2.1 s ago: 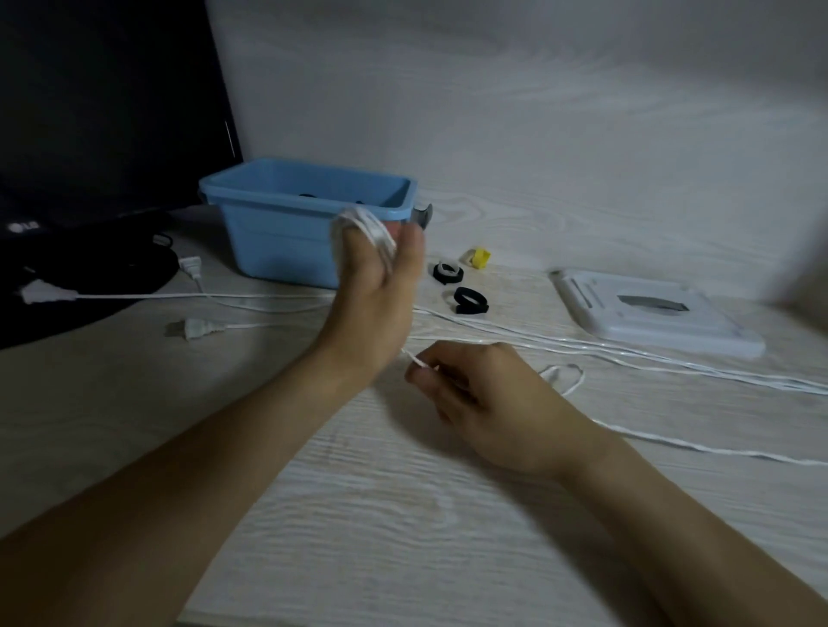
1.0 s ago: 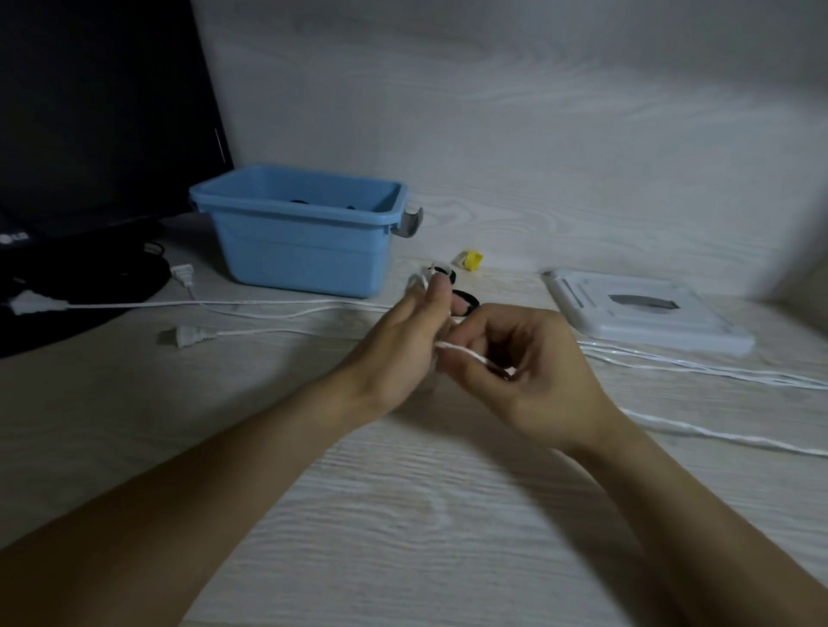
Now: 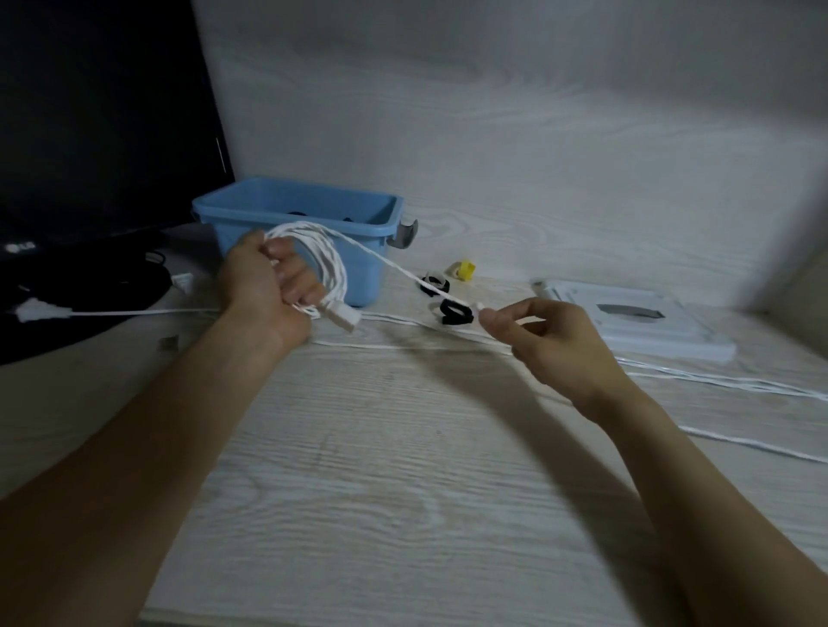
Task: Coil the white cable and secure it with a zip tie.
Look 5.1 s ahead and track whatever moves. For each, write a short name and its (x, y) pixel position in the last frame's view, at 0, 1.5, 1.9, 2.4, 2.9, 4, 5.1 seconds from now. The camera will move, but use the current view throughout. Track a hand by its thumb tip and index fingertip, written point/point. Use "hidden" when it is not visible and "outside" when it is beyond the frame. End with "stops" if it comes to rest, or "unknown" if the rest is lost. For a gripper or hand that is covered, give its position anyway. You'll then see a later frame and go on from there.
white extension cable: (317, 262) (401, 355) (386, 294) (293, 251) (259, 247) (402, 322) (415, 300)
left hand: (271, 232)/(274, 251) (417, 301)/(392, 344) (335, 236)/(345, 270) (255, 203)/(273, 210) (263, 216)/(283, 238) (373, 265)/(374, 297) (426, 312)/(430, 320)
right hand: (485, 306)/(495, 328) (459, 307)/(455, 321) (463, 316)/(453, 321) (456, 363)/(429, 345) (379, 412)/(361, 403) (465, 310)/(464, 319) (429, 339)/(415, 336)

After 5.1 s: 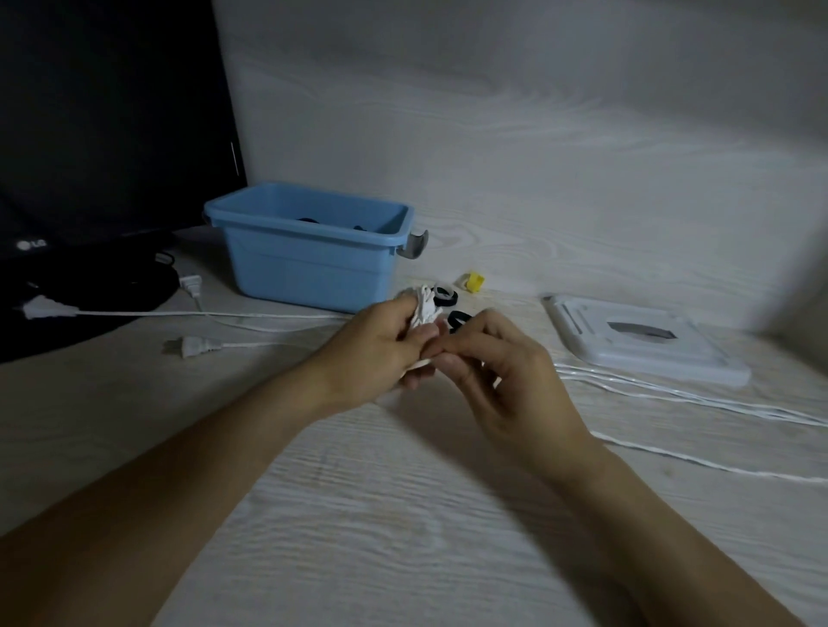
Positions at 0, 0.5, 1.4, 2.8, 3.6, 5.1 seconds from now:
white extension cable: (424, 313) (425, 386) (340, 285) (395, 301) (433, 310) (395, 285)
left hand: (435, 325)/(439, 333) (469, 337)/(443, 403) (321, 224)/(345, 250) (354, 227)/(362, 282) (450, 321)/(445, 332) (424, 302)/(422, 302)
right hand: (438, 354)/(423, 350) (446, 353)/(458, 338) (402, 423)/(378, 395) (486, 325)/(475, 347) (425, 385)/(404, 392) (419, 392)/(391, 380)

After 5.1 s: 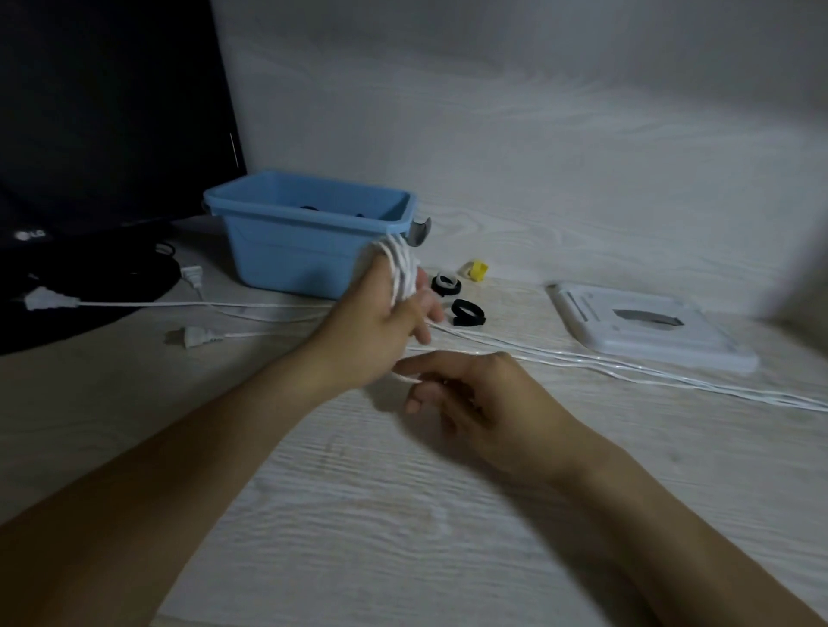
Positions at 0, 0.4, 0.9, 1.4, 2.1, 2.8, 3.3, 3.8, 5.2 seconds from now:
white extension cable: (399, 271) (418, 399) (431, 382) (434, 384) (427, 348) (423, 366) (428, 354) (440, 352) (448, 357)
black cable tie strap: (467, 313) (467, 313) (467, 313) (467, 313) (484, 281) (441, 337) (460, 351) (475, 343) (487, 367)
left hand: (428, 289)/(426, 288) (481, 321)/(439, 408) (466, 298)/(444, 362) (445, 326)/(440, 349) (408, 300)/(403, 330) (427, 301)/(441, 324) (450, 332)/(444, 341) (457, 351)/(453, 352) (446, 335)/(469, 347)
right hand: (424, 380)/(395, 368) (433, 365)/(478, 340) (458, 322)/(432, 320) (469, 313)/(444, 319) (487, 293)/(489, 297) (448, 310)/(435, 331) (484, 288)/(467, 333) (530, 261)/(525, 299) (467, 339)/(461, 346)

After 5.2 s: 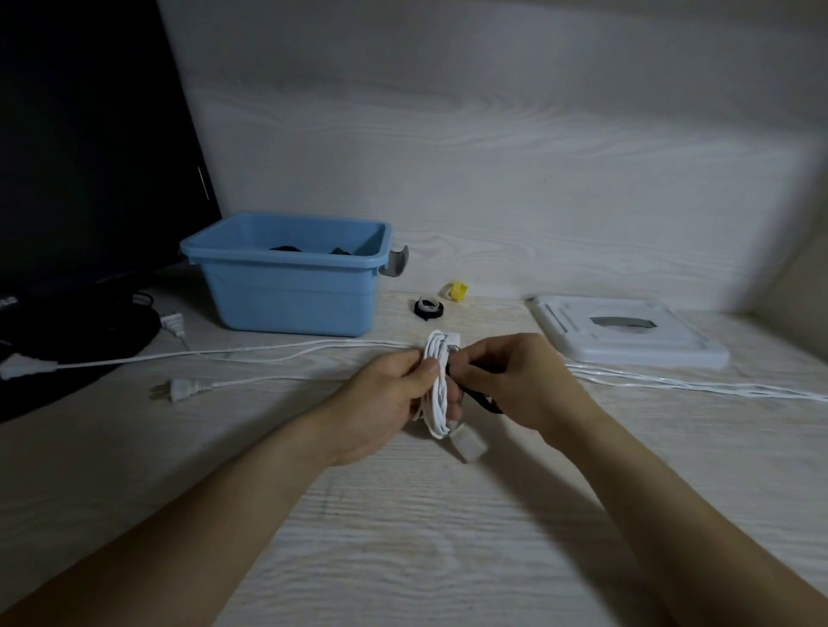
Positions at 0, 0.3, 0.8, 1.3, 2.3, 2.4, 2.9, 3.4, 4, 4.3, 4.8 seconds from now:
white extension cable: (437, 385) (436, 386) (432, 387) (424, 381) (473, 426) (477, 433) (466, 430) (453, 426) (441, 419) (450, 399) (439, 381)
black cable tie strap: (476, 392) (478, 393) (472, 393) (452, 391) (493, 344) (493, 350) (472, 377) (452, 384) (438, 370) (442, 351) (423, 343)
left hand: (433, 364)/(457, 374) (432, 372)/(455, 372) (428, 369)/(440, 369) (430, 355)/(420, 358) (464, 380)/(477, 372) (471, 383)/(484, 376) (464, 384)/(474, 388) (458, 374)/(454, 382) (446, 353)/(441, 381) (436, 367)/(449, 357) (412, 348)/(417, 340)
right hand: (454, 366)/(449, 373) (448, 369)/(480, 359) (454, 381)/(496, 362) (448, 379)/(460, 369) (507, 294)/(505, 278) (505, 301)/(505, 286) (503, 315)/(505, 290) (469, 367)/(446, 345) (450, 342)/(460, 344) (451, 345)/(458, 338) (443, 365)/(433, 350)

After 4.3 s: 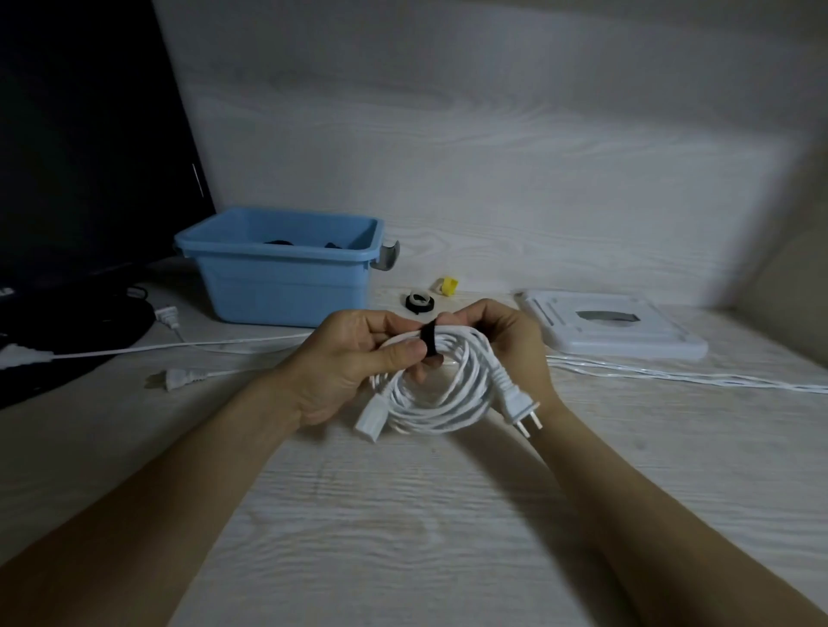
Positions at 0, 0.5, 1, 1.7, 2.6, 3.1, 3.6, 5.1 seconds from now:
white extension cable: (436, 384) (427, 369) (424, 370) (418, 356) (405, 364) (428, 368) (433, 378) (425, 394)
black cable tie strap: (428, 339) (412, 333) (411, 335) (401, 335) (407, 341) (424, 329) (436, 348) (423, 365)
left hand: (422, 354)/(435, 344) (401, 338)/(405, 330) (398, 336)/(404, 328) (392, 326)/(388, 323) (402, 330)/(396, 329) (424, 336)/(410, 336) (428, 350)/(418, 340) (426, 336)/(410, 345)
right hand: (437, 333)/(445, 327) (431, 354)/(421, 340) (431, 367)/(415, 352) (465, 310)/(453, 313) (399, 364)/(407, 377) (434, 323)/(443, 357) (445, 309)/(430, 338) (426, 335)/(414, 367)

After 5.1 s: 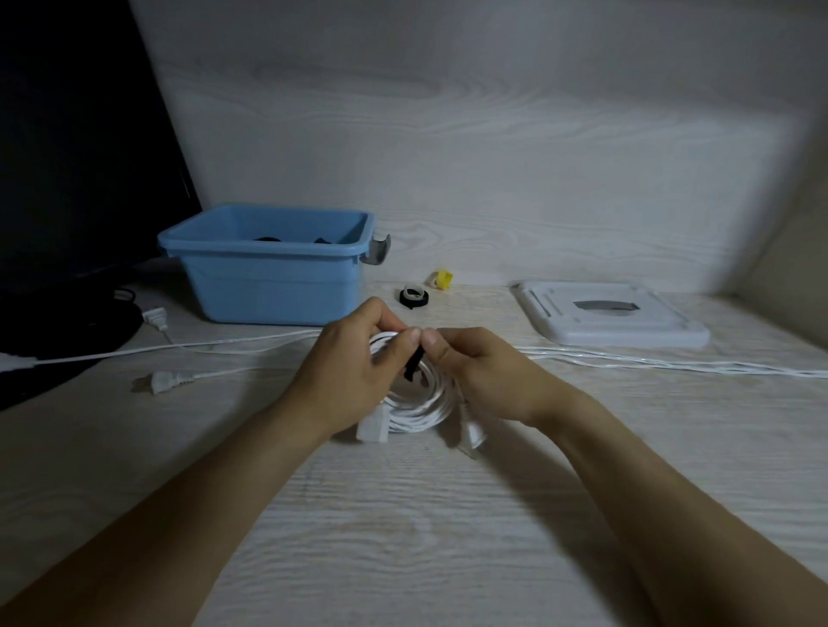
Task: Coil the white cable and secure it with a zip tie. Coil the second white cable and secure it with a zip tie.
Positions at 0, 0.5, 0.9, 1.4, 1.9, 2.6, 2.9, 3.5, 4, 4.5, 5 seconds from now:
white extension cable: (417, 390) (424, 395) (423, 406) (410, 362) (312, 204) (316, 235) (305, 226) (304, 239) (316, 200) (339, 239) (338, 238)
black cable tie strap: (414, 361) (418, 355) (419, 357) (379, 325) (263, 168) (304, 235) (293, 212) (289, 235) (327, 200) hidden hidden
left hand: (416, 331)/(400, 340) (423, 326)/(431, 337) (435, 364)/(420, 359) (398, 325)/(382, 329) (278, 169)/(251, 169) (317, 214)/(305, 221) (305, 221)/(286, 217) (287, 229)/(271, 239) (327, 204)/(310, 190) (336, 244)/(338, 227) (304, 190)/(318, 178)
right hand: (416, 330)/(406, 363) (417, 331)/(410, 379) (423, 335)/(418, 388) (476, 286)/(470, 315) (465, 319)/(469, 326) (447, 345)/(457, 337) (445, 349)/(454, 341) (443, 350)/(451, 343) (440, 351)/(448, 346) stops

